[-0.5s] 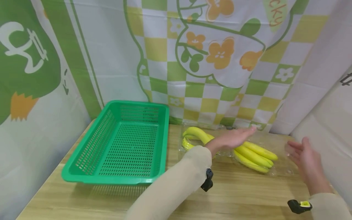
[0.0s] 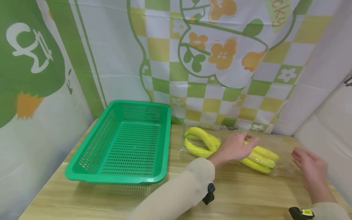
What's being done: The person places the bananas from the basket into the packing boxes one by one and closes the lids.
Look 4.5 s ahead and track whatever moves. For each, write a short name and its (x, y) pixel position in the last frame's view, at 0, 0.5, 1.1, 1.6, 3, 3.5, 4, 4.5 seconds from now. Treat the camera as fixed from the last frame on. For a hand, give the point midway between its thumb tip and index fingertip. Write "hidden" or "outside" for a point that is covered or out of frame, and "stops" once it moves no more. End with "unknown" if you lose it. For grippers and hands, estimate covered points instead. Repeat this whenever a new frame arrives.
left hand: (249, 137) (239, 158) stops
right hand: (286, 147) (288, 162) (279, 167) (279, 168) (281, 170) stops

